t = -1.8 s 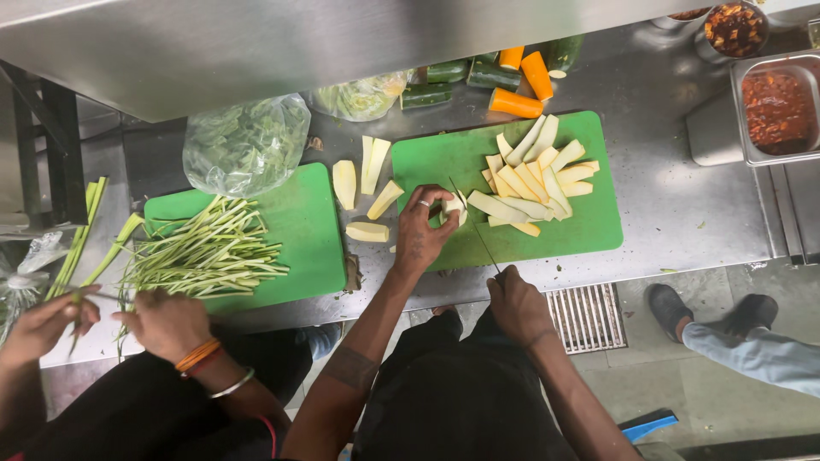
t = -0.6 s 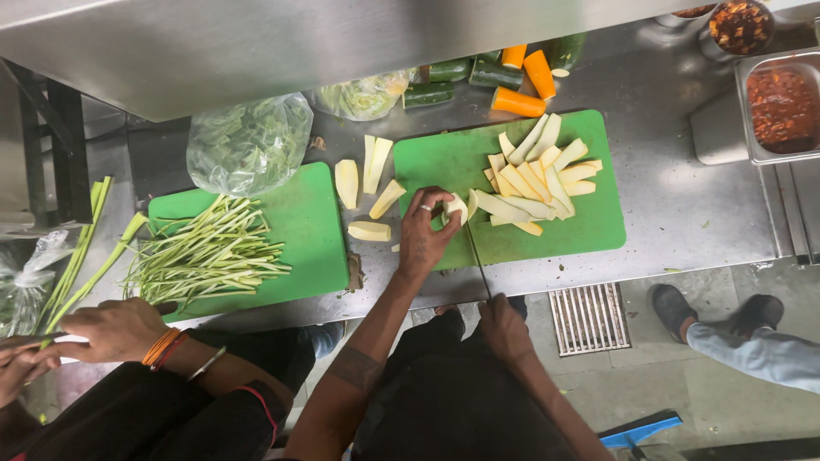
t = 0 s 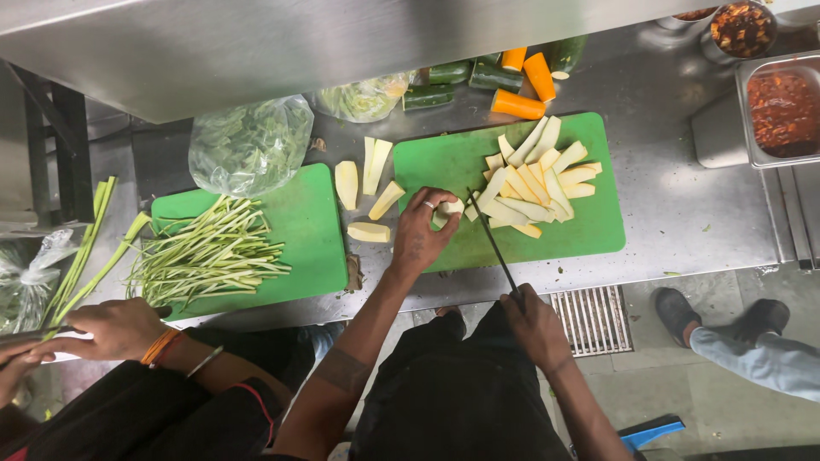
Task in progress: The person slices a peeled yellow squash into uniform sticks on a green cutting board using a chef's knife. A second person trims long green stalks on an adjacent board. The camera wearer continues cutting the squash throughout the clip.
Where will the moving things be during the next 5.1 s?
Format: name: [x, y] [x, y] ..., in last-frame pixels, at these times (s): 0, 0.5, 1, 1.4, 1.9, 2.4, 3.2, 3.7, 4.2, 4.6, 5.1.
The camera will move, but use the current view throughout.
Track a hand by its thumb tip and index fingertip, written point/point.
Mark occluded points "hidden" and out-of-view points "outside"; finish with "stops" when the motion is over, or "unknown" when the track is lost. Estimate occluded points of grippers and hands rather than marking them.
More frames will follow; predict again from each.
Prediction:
chef's knife: [497, 251] [489, 261] [481, 245] [479, 246] [478, 253] [474, 269] [480, 265] [488, 263] [486, 266] [483, 262] [478, 262]
right hand: [505, 299]/[517, 299] [498, 301]/[511, 304] [490, 294]/[505, 298] [483, 296]/[496, 300] [481, 297]/[492, 300] [476, 306]/[483, 307] [482, 306]/[485, 297] [493, 305]/[504, 309] [493, 300]/[504, 303] [490, 300]/[502, 303] [482, 302]/[492, 305]

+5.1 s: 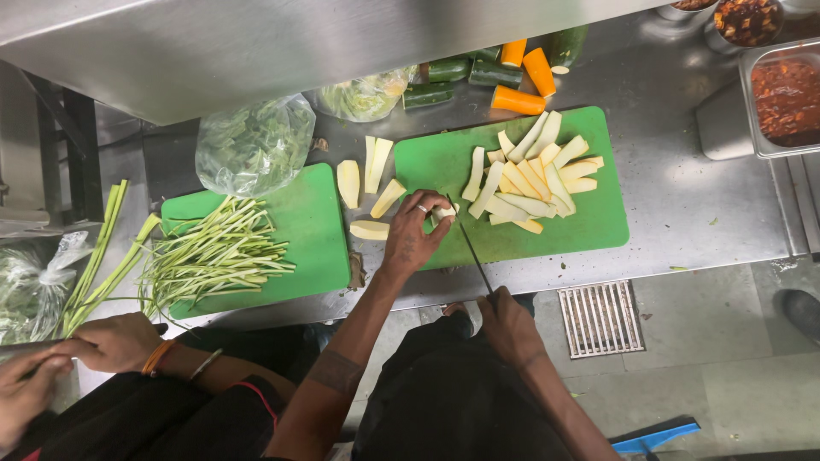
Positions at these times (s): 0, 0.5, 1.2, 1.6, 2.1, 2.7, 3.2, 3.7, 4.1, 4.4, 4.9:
chef's knife: [478, 261] [477, 267] [477, 263] [478, 260] [490, 259] [495, 246] [509, 255] [496, 250] [493, 255] [486, 260] [486, 268]
pale peeled squash piece: [443, 214] [445, 213] [443, 214] [440, 213] [399, 210] [359, 195] stops
dark green zucchini piece: [428, 96] [428, 96] [428, 96] [428, 96] [428, 96] [428, 96] [424, 93] [436, 224] [440, 231] stops
left hand: [451, 220]/[444, 207] [451, 218]/[445, 207] [450, 217]/[444, 206] [447, 216]/[441, 203] [383, 206]/[367, 202] [416, 134]/[405, 100] [430, 117]/[408, 104] [462, 235]/[430, 210] [452, 239]/[443, 213] stops
right hand: [482, 301]/[493, 303] [477, 297]/[490, 301] [482, 294]/[496, 295] [485, 295]/[498, 294] [500, 304]/[505, 310] [512, 302]/[506, 293] [521, 306]/[523, 298] [505, 302]/[513, 308] [503, 307]/[515, 311] [500, 312]/[514, 313] [501, 318]/[513, 312]

